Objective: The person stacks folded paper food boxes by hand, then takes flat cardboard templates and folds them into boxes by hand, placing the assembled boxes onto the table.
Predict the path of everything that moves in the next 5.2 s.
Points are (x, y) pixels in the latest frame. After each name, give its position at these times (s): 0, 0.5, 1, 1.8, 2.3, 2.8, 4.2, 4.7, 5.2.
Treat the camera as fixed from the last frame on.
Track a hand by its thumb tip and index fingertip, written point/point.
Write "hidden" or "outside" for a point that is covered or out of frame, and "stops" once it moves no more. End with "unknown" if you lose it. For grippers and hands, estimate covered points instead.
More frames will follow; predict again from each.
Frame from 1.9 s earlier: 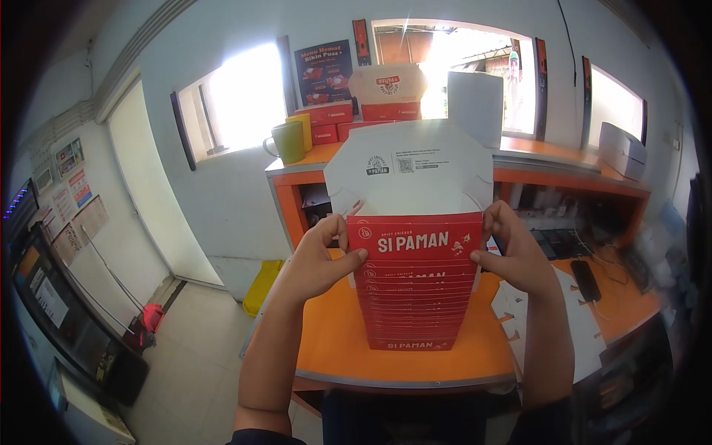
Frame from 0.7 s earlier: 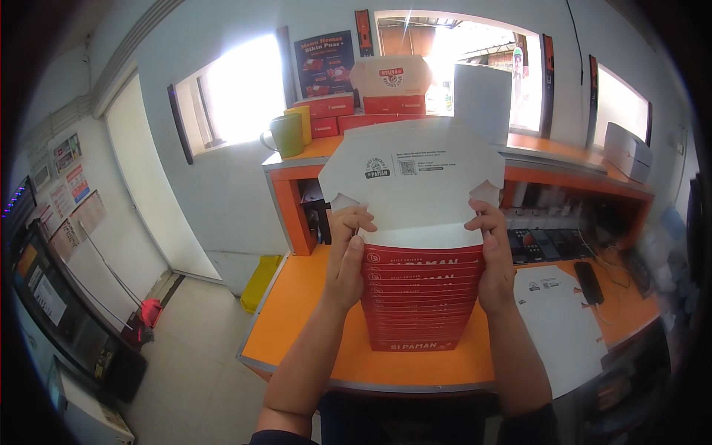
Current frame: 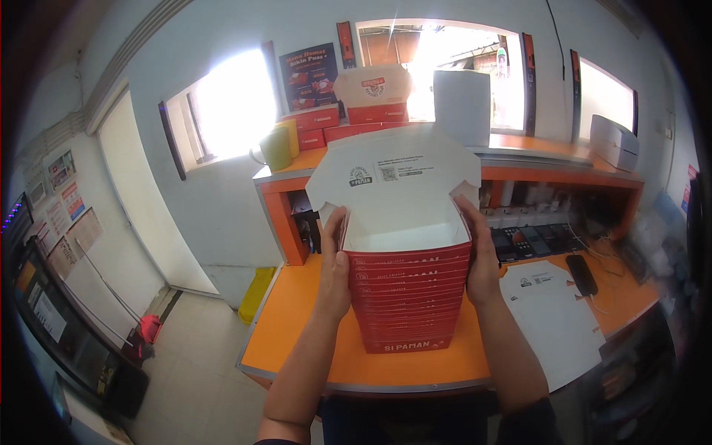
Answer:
left hand: (340, 254)/(344, 211) (338, 249)/(348, 209) (341, 249)/(347, 211) (338, 249)/(335, 245) (337, 248)/(333, 235) (335, 249)/(333, 237) (335, 251)/(333, 237) (353, 250)/(350, 250) (350, 243)/(354, 234)
right hand: (489, 228)/(460, 203) (468, 228)/(458, 208) (468, 232)/(461, 210) (374, 251)/(377, 252) (369, 249)/(373, 245) (442, 184)/(455, 185) (459, 200)/(469, 205) (463, 213)/(467, 227) (459, 235)/(462, 234)

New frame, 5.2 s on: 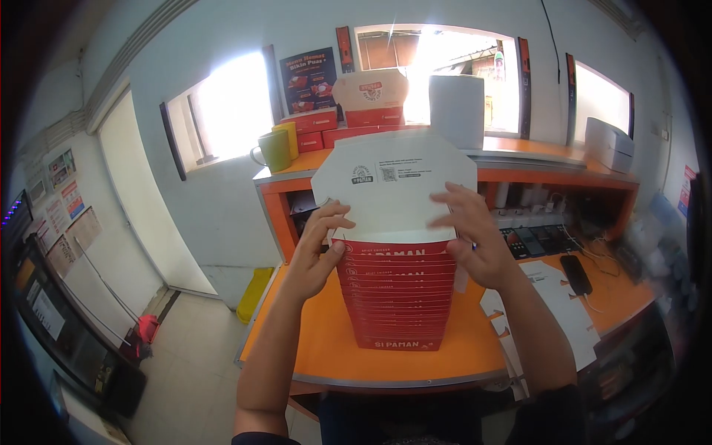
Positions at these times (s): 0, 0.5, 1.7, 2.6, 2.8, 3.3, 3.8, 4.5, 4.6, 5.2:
red folded food box with open white lid: (395, 208) (396, 213) (395, 213) (266, 196) (277, 187) (284, 180) stops
stack of nested red food boxes: (398, 298) (398, 298) (398, 298) (285, 262) (289, 253) (293, 247) stops
left hand: (345, 240)/(349, 231) (310, 229)/(343, 213) (344, 248)/(350, 249) (288, 306)/(256, 278) (285, 291)/(263, 266) (280, 296)/(262, 276) (289, 314)/(273, 301) (293, 322)/(285, 307) stops
right hand: (448, 232)/(451, 231) (464, 229)/(452, 242) (433, 259)/(448, 242) (331, 317)/(340, 279) (329, 319)/(336, 282) (342, 317)/(342, 300) (347, 319)/(348, 307) (494, 361)/(517, 327) (503, 358)/(528, 327) (507, 362)/(521, 352)

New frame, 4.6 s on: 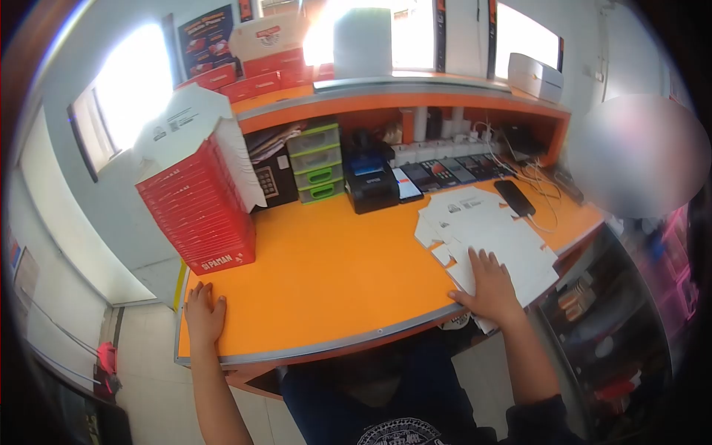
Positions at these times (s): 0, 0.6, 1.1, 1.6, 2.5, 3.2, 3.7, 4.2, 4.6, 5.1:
flat white cardboard box templates: (485, 245) (485, 245) (485, 245) (485, 244) (488, 243) (485, 214) (396, 268) (311, 235) (319, 232) (322, 242)
right hand: (458, 289)/(476, 250) (463, 292)/(477, 279) (465, 291)/(479, 279) (466, 291)/(479, 279) (476, 276)/(485, 280) (526, 242)/(527, 252) (400, 352)/(397, 328) (420, 283)/(414, 257) (415, 285)/(411, 264) (439, 280)/(435, 263)

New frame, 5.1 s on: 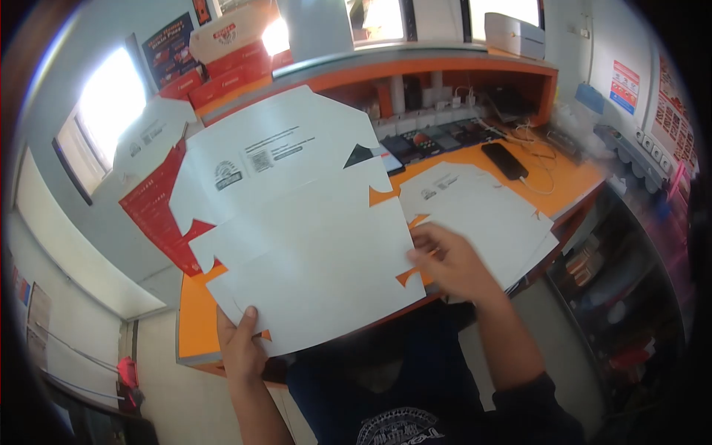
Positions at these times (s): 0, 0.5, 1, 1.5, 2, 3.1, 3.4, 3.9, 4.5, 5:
flat white cardboard box templates: (295, 228) (319, 285) (315, 287) (311, 288) (305, 288) (279, 174) (293, 175) (303, 192) (291, 180) (275, 164)
flat white cardboard box templates: (481, 220) (472, 218) (466, 212) (419, 168) (292, 282) (268, 173) (283, 170) (292, 188) (281, 178) (265, 162)
left hand: (253, 307)/(239, 283) (263, 321)/(260, 300) (261, 323)/(258, 301) (262, 321)/(258, 302) (264, 318)/(261, 300) (239, 247)/(222, 223) (251, 230)/(240, 219) (252, 240)/(240, 226) (254, 243)/(253, 236) (244, 233)/(245, 223)
right hand: (412, 257)/(409, 238) (457, 267)/(463, 245) (465, 249)/(469, 246) (473, 200)/(469, 206) (347, 270)/(355, 236) (372, 186)/(374, 160) (373, 184)/(377, 167) (373, 195)/(374, 181) (368, 198)/(367, 186) (378, 187)/(393, 162)

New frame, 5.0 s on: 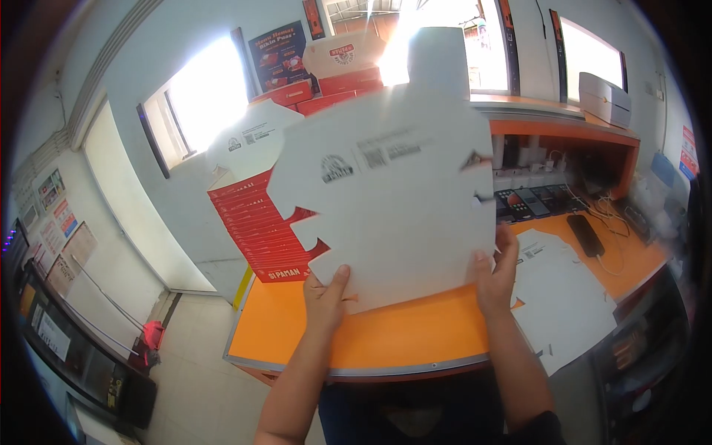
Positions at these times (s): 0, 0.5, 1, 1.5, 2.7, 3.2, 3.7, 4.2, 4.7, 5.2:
flat white cardboard box templates: (389, 204) (376, 103) (370, 106) (411, 66) (492, 85) (515, 155) (416, 80) (384, 75) (418, 126) (393, 104)
flat white cardboard box templates: (389, 204) (376, 103) (370, 106) (411, 66) (492, 85) (515, 155) (416, 80) (384, 75) (418, 126) (393, 104)
left hand: (346, 264)/(346, 254) (262, 201)/(301, 147) (291, 164)/(299, 151) (366, 154)/(357, 129) (407, 211)/(413, 169) (445, 257)/(476, 196) (359, 180)/(365, 157) (320, 183)/(303, 152) (363, 269)/(345, 213) (296, 178)/(288, 156)
right hand: (482, 250)/(499, 228) (487, 129)/(490, 105) (473, 111)/(482, 89) (465, 111)/(472, 83) (529, 102)/(532, 93) (508, 108)/(535, 90) (484, 108)/(482, 90) (459, 118)/(471, 73) (484, 105)/(515, 75) (487, 107)/(475, 100)

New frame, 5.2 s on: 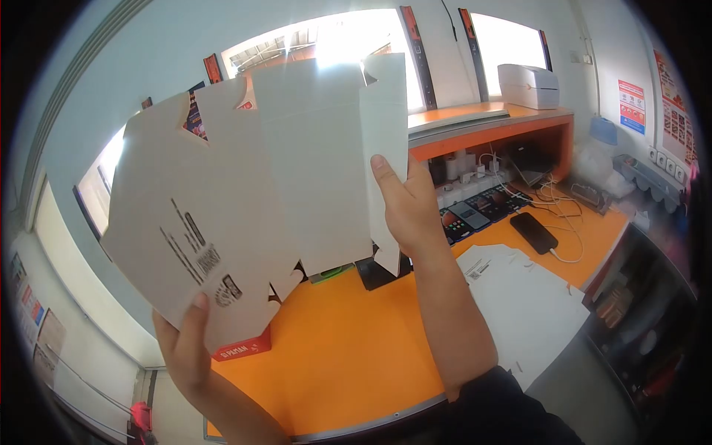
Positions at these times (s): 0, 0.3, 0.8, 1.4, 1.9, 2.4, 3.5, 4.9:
flat white cardboard box templates: (267, 189) (254, 178) (224, 203) (264, 168) (230, 186) (253, 200) (277, 199) (262, 173)
flat white cardboard box templates: (267, 189) (254, 178) (224, 203) (264, 168) (230, 186) (253, 200) (277, 199) (262, 173)
left hand: (193, 294)/(184, 267) (145, 262)/(142, 252) (126, 271)/(129, 255) (179, 248)/(188, 224) (198, 252)/(208, 238) (202, 264)/(209, 249) (233, 258)/(241, 257) (218, 255)/(232, 235)
right hand: (379, 155)/(368, 148) (371, 156)/(359, 150) (372, 172)/(357, 156) (365, 180)/(352, 166) (387, 157)/(347, 145) (343, 204)/(355, 193) (354, 203)/(366, 202) (343, 202)/(340, 186)

